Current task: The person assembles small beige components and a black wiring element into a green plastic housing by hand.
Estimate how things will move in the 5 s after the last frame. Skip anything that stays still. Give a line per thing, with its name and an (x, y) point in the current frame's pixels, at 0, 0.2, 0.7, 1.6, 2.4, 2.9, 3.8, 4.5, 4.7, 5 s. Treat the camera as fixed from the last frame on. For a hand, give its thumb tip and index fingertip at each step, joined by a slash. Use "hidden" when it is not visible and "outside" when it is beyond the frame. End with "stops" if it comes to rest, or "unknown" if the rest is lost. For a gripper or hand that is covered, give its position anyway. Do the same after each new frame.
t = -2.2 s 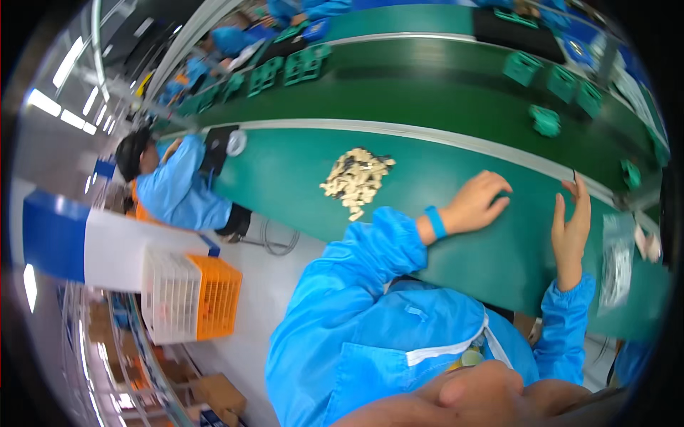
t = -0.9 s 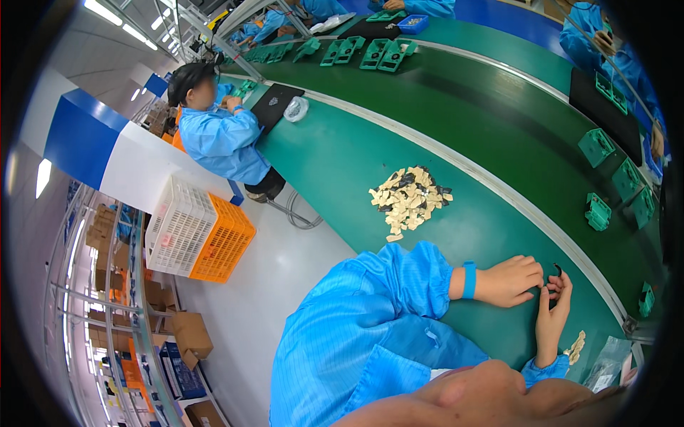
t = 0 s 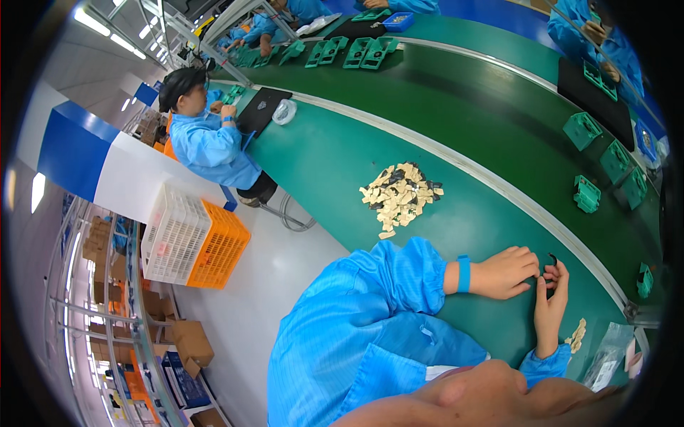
small black adhesive strip: (554, 258) (547, 255) (542, 252) (543, 246) (528, 246) (530, 247) (531, 251) stops
left hand: (523, 290)/(532, 278) (521, 284)/(533, 274) (517, 283)/(529, 272) (517, 276)/(528, 267) (514, 278)/(525, 268) (515, 278)/(525, 268) (516, 283)/(529, 272) (519, 286)/(532, 272) stops
right hand: (542, 278)/(555, 258) (534, 276)/(549, 256) (530, 277)/(545, 257) (532, 268)/(545, 249) (521, 265)/(530, 250) (521, 266)/(530, 251) (523, 271)/(533, 253) (528, 275)/(539, 259) stops

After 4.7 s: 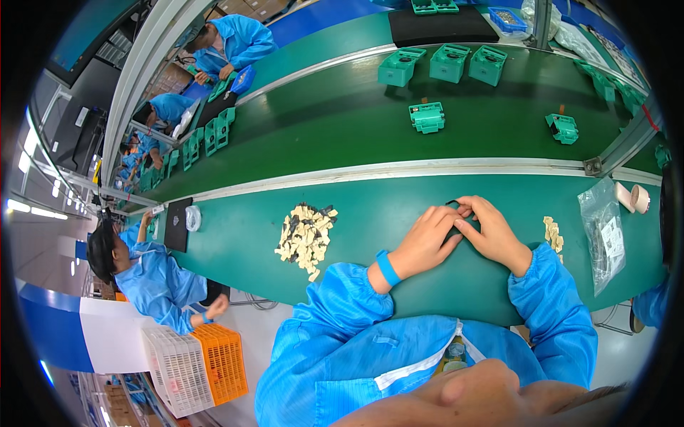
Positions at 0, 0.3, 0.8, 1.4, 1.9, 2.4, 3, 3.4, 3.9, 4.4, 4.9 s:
small black adhesive strip: (451, 202) (451, 203) (451, 201) (461, 200) (461, 200) (462, 199) (463, 199) (463, 199) (463, 199) (464, 197) (471, 201)
right hand: (458, 224)/(460, 203) (459, 225)/(459, 204) (459, 222)/(459, 202) (467, 215)/(464, 198) (467, 216)/(464, 199) (468, 216)/(465, 199) (469, 213)/(467, 197) (468, 214)/(467, 198) (468, 213)/(467, 197) (469, 211)/(467, 196) (478, 216)/(474, 198)

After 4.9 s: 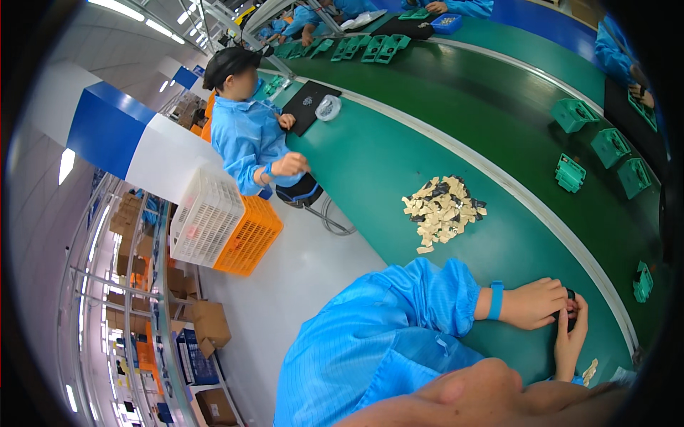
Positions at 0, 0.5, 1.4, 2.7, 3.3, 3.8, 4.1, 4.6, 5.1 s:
small black adhesive strip: (571, 294) (582, 289) (591, 293) (575, 287) (575, 289) (575, 291) stops
right hand: (565, 310)/(573, 293) (574, 307)/(583, 292) (576, 311)/(593, 293) (555, 312)/(578, 294) (553, 314)/(574, 295) (557, 315)/(577, 298) stops

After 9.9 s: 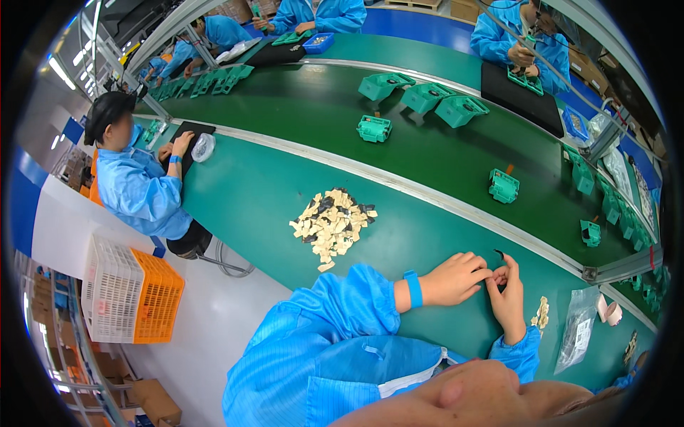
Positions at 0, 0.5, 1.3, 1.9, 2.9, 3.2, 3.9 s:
small black adhesive strip: (499, 253) (500, 253) (488, 251) (496, 248) (524, 237) hidden hidden
right hand: (489, 279)/(502, 255) (489, 278)/(502, 253) (481, 279)/(493, 255) (485, 276)/(500, 252) (520, 276)/(530, 239) (594, 226)/(597, 198) (616, 250)/(621, 248)

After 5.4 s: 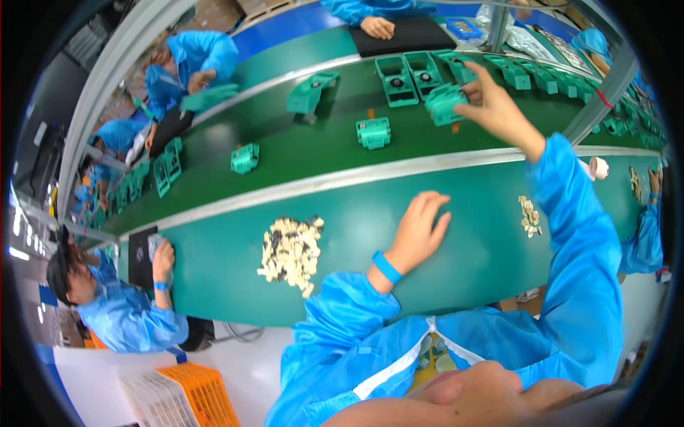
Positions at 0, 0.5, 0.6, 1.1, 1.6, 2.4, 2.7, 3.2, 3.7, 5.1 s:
green plastic housing: (446, 104) (408, 181) (421, 176) (448, 192) (440, 184) (450, 215) (428, 231) (429, 228) (429, 229) (430, 223)
small black adhesive strip: hidden hidden (469, 144) (446, 156) (445, 156) (447, 157) (466, 228) (458, 232) (456, 232) (448, 231)
left hand: (448, 219)/(445, 198) (399, 181)/(411, 167) (416, 191)/(409, 165) (437, 225)/(417, 170) (404, 201)/(398, 182) (433, 246)/(428, 200) (435, 254)/(406, 205) (432, 245)/(419, 198) (432, 242)/(422, 202) (429, 241)/(413, 206)
right hand: (460, 107)/(464, 63) (431, 202)/(425, 167) (446, 190)/(459, 149) (454, 172)/(444, 161) (447, 173)/(444, 158) (457, 167)/(444, 159) (464, 226)/(461, 227) (452, 236)/(455, 237) stops

